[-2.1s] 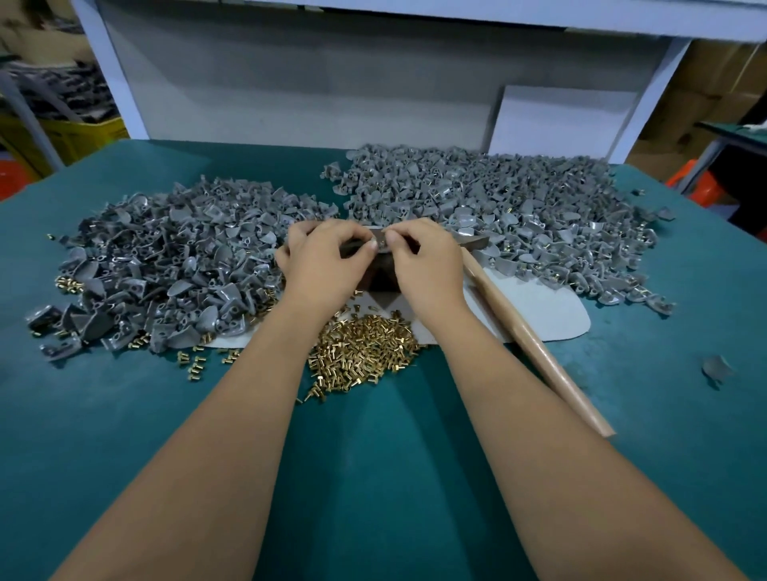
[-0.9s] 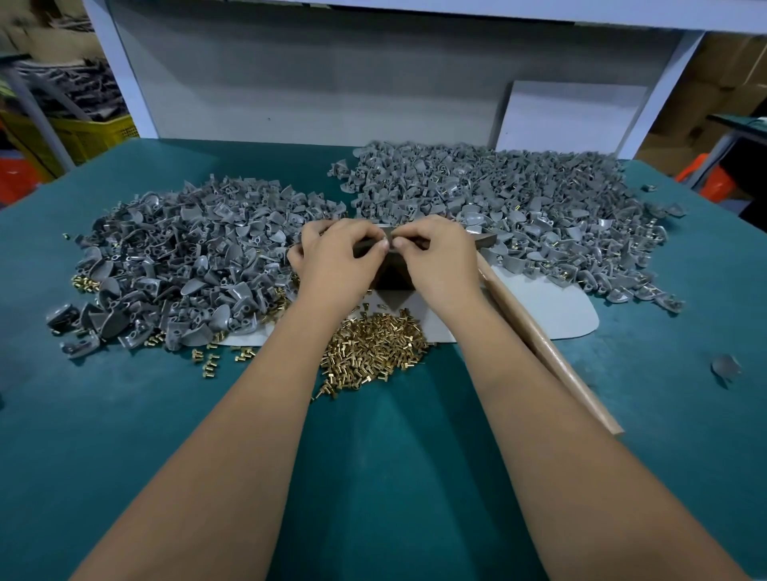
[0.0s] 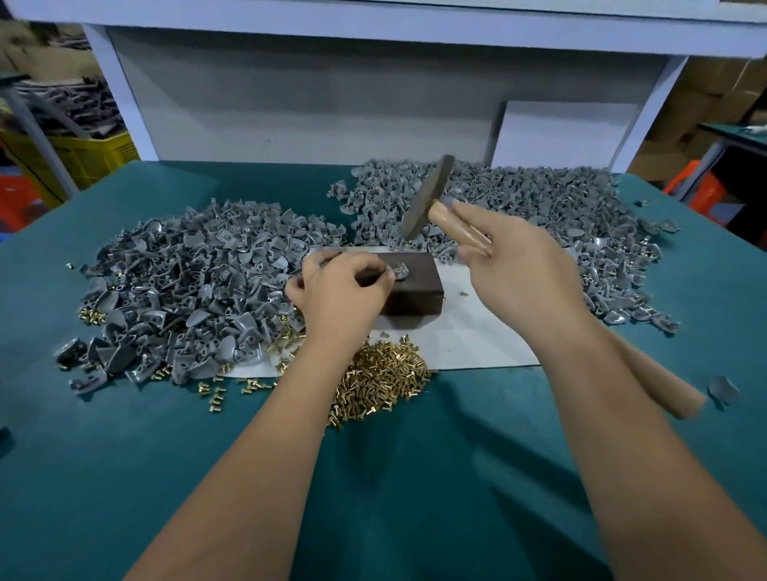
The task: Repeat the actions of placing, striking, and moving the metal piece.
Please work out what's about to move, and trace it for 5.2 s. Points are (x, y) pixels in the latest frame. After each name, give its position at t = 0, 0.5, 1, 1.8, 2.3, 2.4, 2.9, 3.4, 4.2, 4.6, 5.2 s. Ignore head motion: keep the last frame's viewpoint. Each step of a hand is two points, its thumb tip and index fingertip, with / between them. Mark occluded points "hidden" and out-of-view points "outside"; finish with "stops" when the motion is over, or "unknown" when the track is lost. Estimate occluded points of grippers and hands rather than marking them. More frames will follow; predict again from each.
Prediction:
wooden-handled hammer: (549, 296) (543, 302) (543, 300) (547, 303) (531, 336) (532, 340) (534, 362) stops
small gray metal piece: hidden hidden hidden hidden hidden hidden hidden hidden hidden (318, 260) (347, 250)
left hand: (390, 267)/(389, 273) (388, 266)/(386, 264) (387, 266)/(383, 262) (388, 265)/(390, 266) (388, 265)/(390, 275) (389, 266)/(390, 276) (391, 266)/(393, 272) (383, 263)/(395, 254) (301, 288)/(319, 281) (307, 266)/(318, 257) (341, 254)/(344, 244)
right hand: (464, 240)/(454, 193) (449, 257)/(423, 217) (445, 261)/(414, 222) (454, 254)/(426, 207) (492, 286)/(494, 277) (490, 289)/(489, 286) (397, 271)/(401, 258) (432, 252)/(465, 216) (320, 344)/(338, 332) (326, 333)/(341, 330) (330, 330)/(333, 333)

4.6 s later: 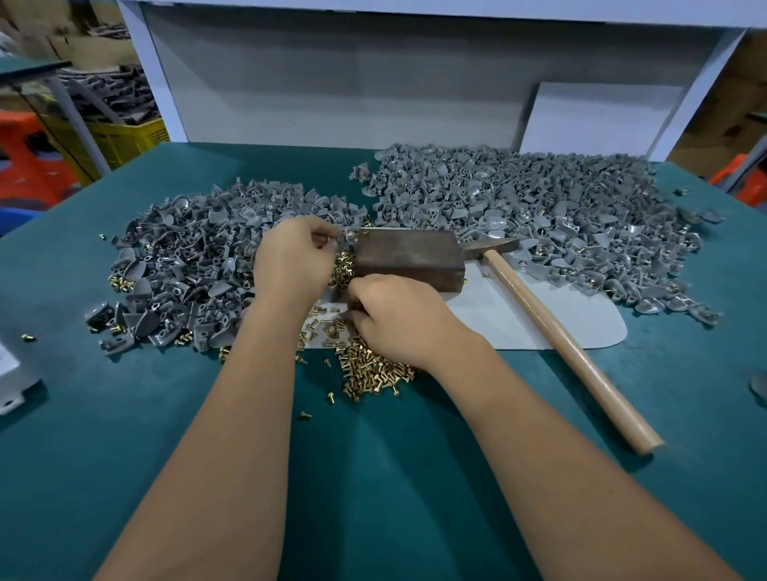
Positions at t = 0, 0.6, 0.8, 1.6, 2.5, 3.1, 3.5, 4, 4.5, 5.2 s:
small gray metal piece: (339, 236) (369, 227) (378, 236) (408, 249) (411, 252) (410, 249) (412, 252) (415, 250) (409, 250) (408, 248)
left hand: (328, 241)/(339, 234) (362, 230)/(366, 220) (372, 239)/(377, 227) (405, 243)/(407, 242) stops
right hand: (344, 307)/(359, 305) (349, 304)/(352, 307) (380, 260)/(376, 261) (416, 244)/(421, 202) (419, 247)/(416, 222) (412, 242)/(411, 246) (416, 245)/(413, 248) (437, 225)/(420, 233) (417, 243)/(412, 249) (413, 240)/(410, 247)

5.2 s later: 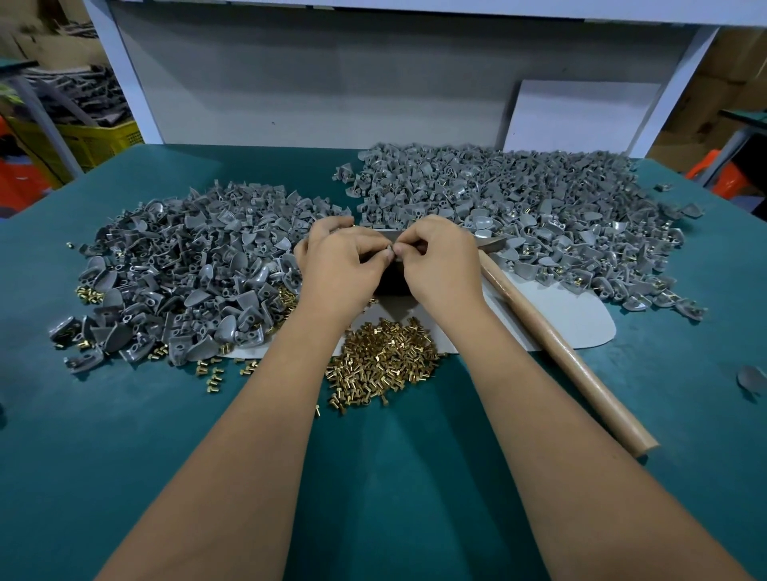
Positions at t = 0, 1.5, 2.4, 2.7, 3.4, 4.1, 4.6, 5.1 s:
wooden-handled hammer: (552, 343) (554, 280) (558, 291) (528, 266) (547, 343) stops
left hand: (387, 242)/(393, 239) (387, 243)/(388, 240) (387, 243)/(388, 241) (386, 241)/(392, 242) (390, 246)/(392, 240) (353, 252)/(389, 231) (316, 282)/(328, 287) (333, 236)/(337, 234)
right hand: (398, 242)/(395, 249) (457, 227)/(437, 173) (450, 245)/(417, 194) (490, 220)/(488, 193) (400, 253)/(408, 230) (388, 239)/(407, 185) (343, 306)/(329, 305) (358, 312)/(336, 311)

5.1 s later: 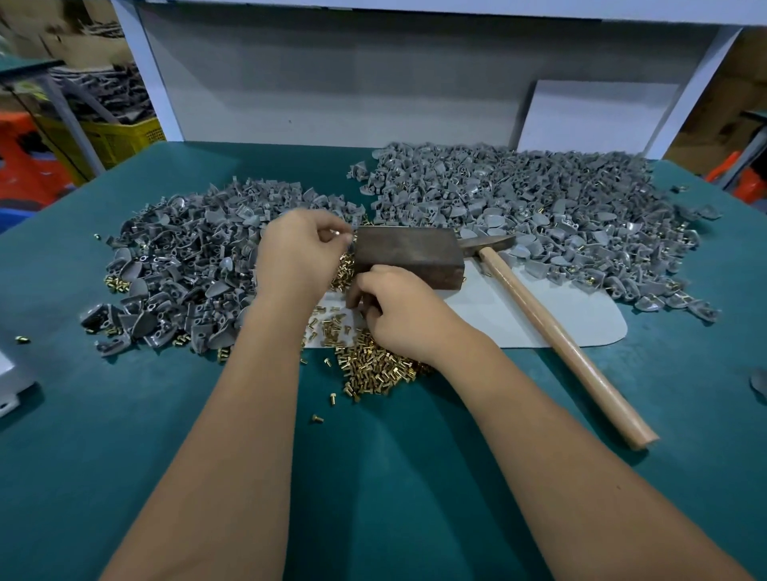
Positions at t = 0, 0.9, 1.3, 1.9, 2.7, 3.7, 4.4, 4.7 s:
small gray metal piece: (352, 238) (389, 241) (391, 244) (399, 248) (409, 252) stops
left hand: (349, 233)/(353, 230) (384, 246)/(383, 229) (378, 251)/(397, 219) (384, 243)/(394, 222) (397, 244)/(402, 243) stops
right hand: (372, 306)/(351, 305) (378, 318)/(374, 322) (380, 320)/(374, 319) (397, 284)/(395, 278) (417, 239)/(413, 235) (413, 240)/(404, 244) stops

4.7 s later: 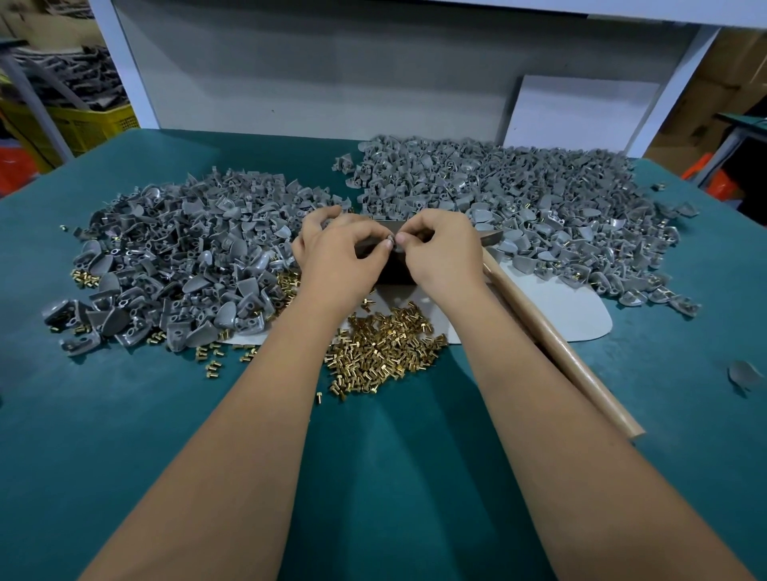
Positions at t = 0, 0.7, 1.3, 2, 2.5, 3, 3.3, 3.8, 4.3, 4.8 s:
wooden-handled hammer: (546, 335) (546, 335) (546, 335) (546, 335) (546, 335) (546, 335) (546, 335) (549, 329) (565, 281) (564, 276)
right hand: (398, 231)/(395, 237) (418, 225)/(403, 226) (401, 232)/(398, 236) (402, 233)/(398, 241) (407, 235)/(398, 241) (409, 236)/(398, 239) (416, 232)/(401, 230) (486, 247)/(503, 242) (492, 216)/(505, 198) (450, 221)/(427, 172)

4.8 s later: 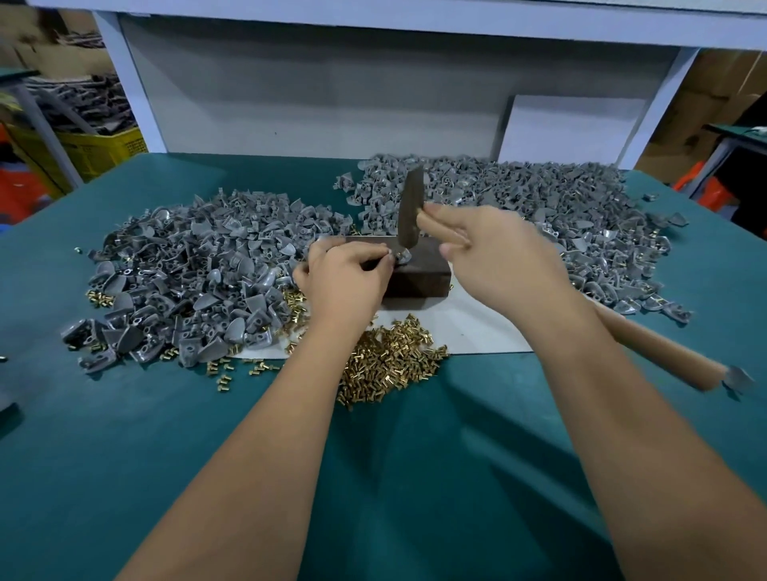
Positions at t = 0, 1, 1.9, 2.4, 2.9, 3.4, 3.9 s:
wooden-handled hammer: (554, 287) (542, 293) (531, 292) (525, 300) (547, 341) stops
right hand: (447, 237)/(424, 192) (437, 245)/(399, 199) (439, 243)/(399, 188) (478, 242)/(477, 241) (414, 233)/(409, 243) (400, 238)/(401, 251) (406, 244)/(406, 254)

